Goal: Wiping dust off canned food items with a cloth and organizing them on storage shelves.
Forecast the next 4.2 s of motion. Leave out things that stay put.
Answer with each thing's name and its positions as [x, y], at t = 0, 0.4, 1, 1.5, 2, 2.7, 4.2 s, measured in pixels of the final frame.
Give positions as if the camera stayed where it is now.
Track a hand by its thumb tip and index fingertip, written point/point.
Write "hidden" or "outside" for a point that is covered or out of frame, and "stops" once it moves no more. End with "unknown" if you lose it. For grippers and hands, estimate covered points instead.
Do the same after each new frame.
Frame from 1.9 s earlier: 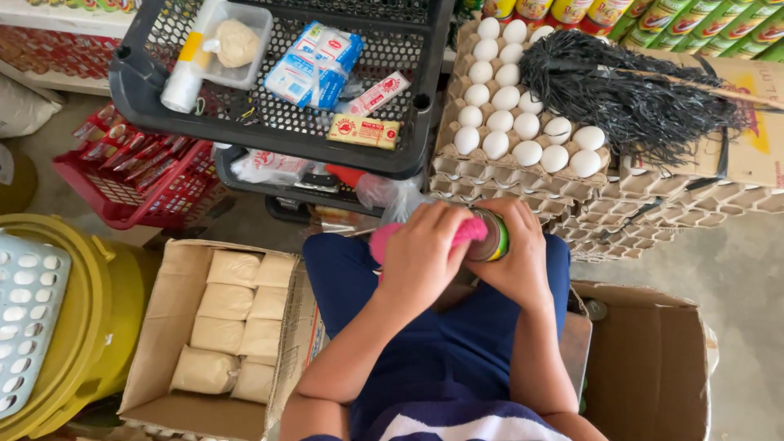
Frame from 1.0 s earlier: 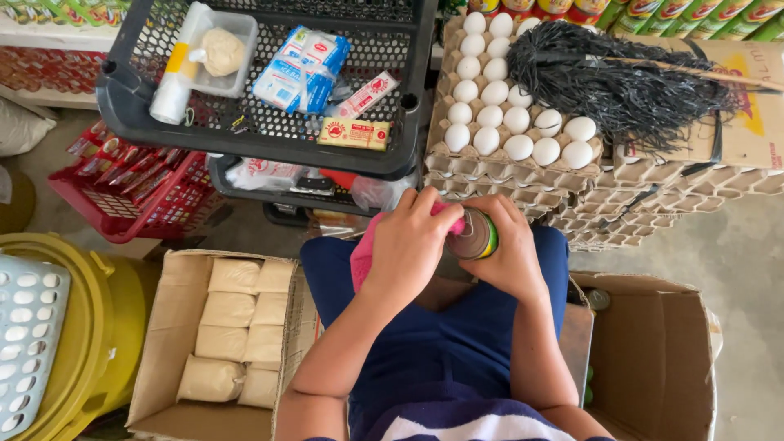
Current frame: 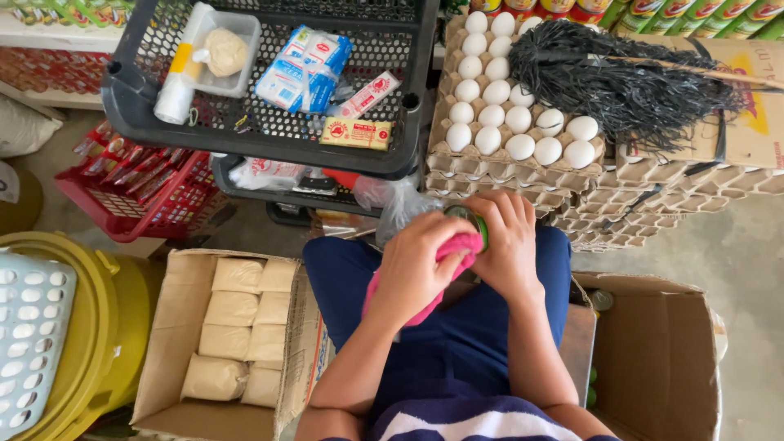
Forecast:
pink cloth: [448, 255] [390, 267] [447, 238] [469, 224] [450, 246] [473, 249] [463, 228]
green and yellow Giniling can: [468, 228] [469, 229] [489, 210] [504, 201] [485, 228] [499, 215] [496, 212]
left hand: [463, 249]/[466, 231] [461, 255]/[464, 239] [474, 253]/[471, 228] [498, 244]/[500, 207] [457, 204]/[470, 177] [464, 218]/[468, 186] [491, 241]/[485, 202]
right hand: [457, 232]/[469, 199] [463, 234]/[470, 201] [528, 206]/[490, 191] [541, 207]/[504, 192] [491, 220]/[503, 193] [498, 213]/[498, 185] [511, 205]/[484, 188]

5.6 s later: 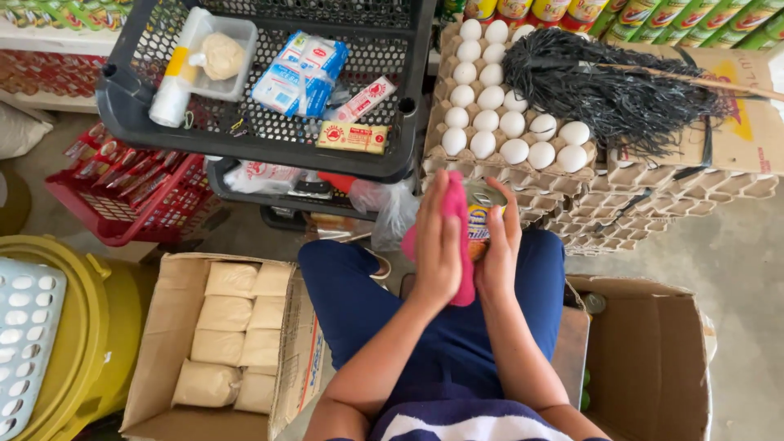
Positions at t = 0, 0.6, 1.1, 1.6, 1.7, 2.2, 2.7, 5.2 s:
pink cloth: [457, 239] [452, 244] [392, 129] [371, 156] stops
green and yellow Giniling can: [480, 223] [477, 231] [473, 225] [470, 197] [458, 175] outside outside hidden
left hand: [458, 217]/[449, 177] [457, 235]/[443, 194] [400, 77]/[375, 40] [479, 237]/[450, 173] [465, 207]/[431, 150] outside outside unknown
right hand: [493, 206]/[490, 182] [491, 210]/[477, 187] [502, 207]/[488, 184] [466, 195]/[499, 155] [449, 178]/[486, 133] outside outside outside

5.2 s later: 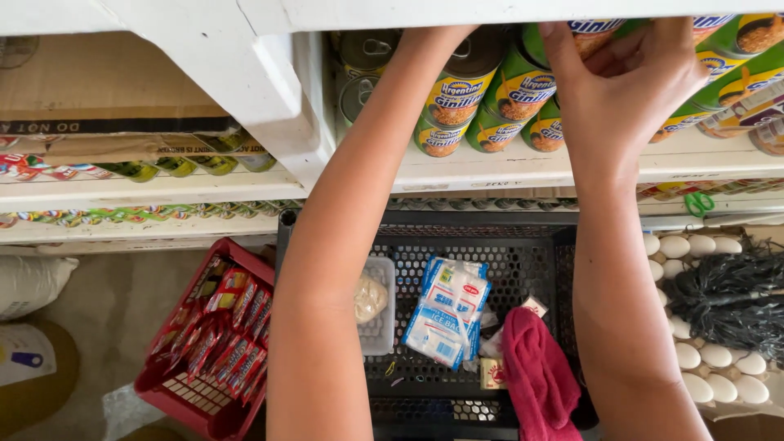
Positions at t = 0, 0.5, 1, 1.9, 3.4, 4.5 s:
green and yellow Giniling can: hidden hidden hidden hidden [713, 52] [647, 44]
green and yellow Giniling can: [578, 39] [582, 36] [577, 39] [633, 99] outside outside
right hand: [557, 30]/[600, 32] [559, 49]/outside [541, 70]/outside [550, 142]/[632, 124] [731, 300]/outside [756, 328]/outside

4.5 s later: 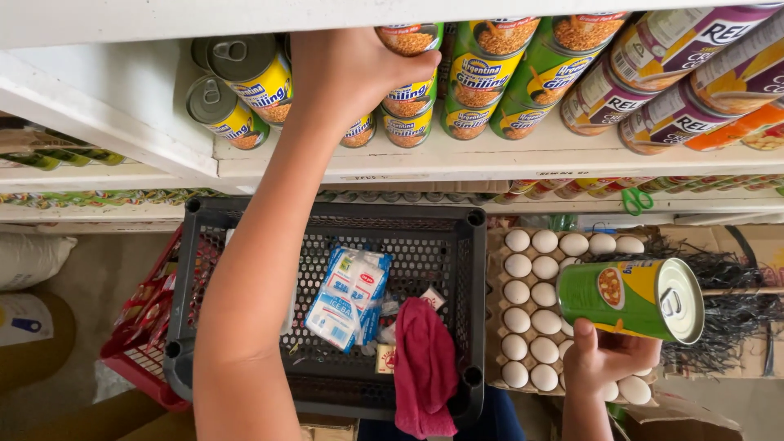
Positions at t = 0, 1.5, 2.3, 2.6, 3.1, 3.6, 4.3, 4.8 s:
green and yellow Giniling can: [410, 37] [411, 35] [386, 30] [358, 34] [319, 36] [328, 39] [321, 45] [318, 45]
green and yellow Giniling can: [628, 299] [611, 288] [606, 274] [593, 175] [581, 123] [574, 126] stops
left hand: [429, 61]/[398, 10] [437, 51]/[399, 10] [422, 39]/outside [381, 50]/outside [351, 48]/[300, 2] [352, 52]/outside [345, 62]/[298, 4] [340, 65]/[294, 3]
right hand: [587, 318]/[631, 302] [574, 311]/[616, 297] [567, 297]/[602, 286] [550, 198]/[588, 200] [539, 149]/[595, 138] [436, 152]/[482, 123] [392, 109]/[445, 85] [388, 111]/[441, 83]

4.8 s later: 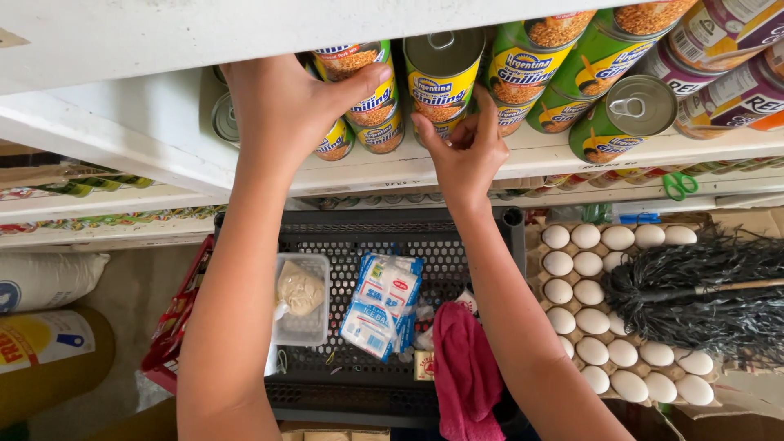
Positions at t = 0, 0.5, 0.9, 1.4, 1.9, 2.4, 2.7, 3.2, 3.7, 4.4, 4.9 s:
green and yellow Giniling can: [352, 59] [358, 62] [364, 61] [353, 60] [386, 52] [480, 48] [470, 49] [466, 52] [464, 51] [469, 50] [393, 61]
left hand: [374, 77]/[327, 19] [375, 82]/[338, 21] [375, 78]/[342, 26] [371, 71]/[335, 28] [410, 49]/[367, 19] [479, 67]/[421, 9] [473, 68]/[422, 10] [474, 71]/[416, 7] [464, 74]/[414, 7] [468, 70]/[415, 1] [453, 80]/outside
right hand: [419, 118]/[475, 85] [488, 153]/[546, 136] [573, 166]/[623, 180] [519, 171]/[548, 174] [438, 142]/[493, 103] [421, 121]/[477, 83] [417, 123]/[474, 84] [420, 123]/[476, 87] [416, 121]/[474, 87] [416, 122]/[477, 84] [431, 132]/[486, 94]

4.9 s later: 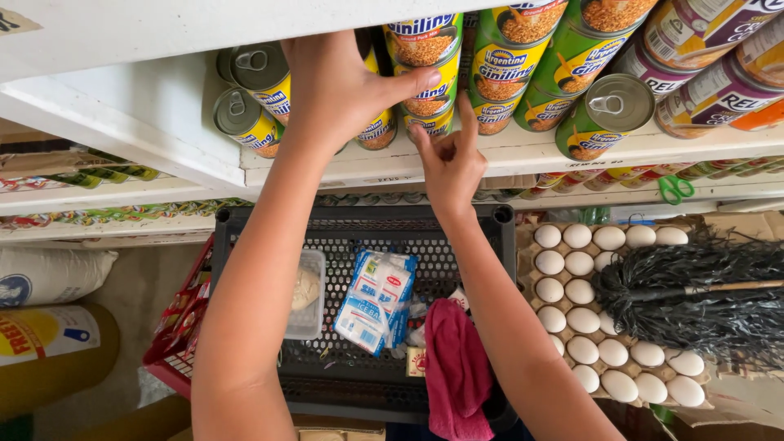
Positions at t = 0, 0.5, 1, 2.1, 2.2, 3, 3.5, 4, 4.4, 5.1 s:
green and yellow Giniling can: [604, 118] [601, 142] [449, 200] [291, 72] [298, 64] [310, 59] [310, 61] [312, 59] [311, 62] [328, 64]
left hand: [429, 79]/[381, 0] [341, 193]/[300, 167] [432, 257]/[393, 202] [333, 91]/[252, 25] [335, 79]/[260, 15] [345, 62]/[316, 21] [346, 65]/[319, 23] [345, 65]/[314, 19] [345, 65]/[319, 23] [355, 88]/[318, 25]
right hand: [415, 131]/[466, 96] [556, 171]/[639, 156] [435, 226]/[492, 198] [345, 136]/[394, 99] [344, 134]/[394, 97] [343, 127]/[393, 96] stops

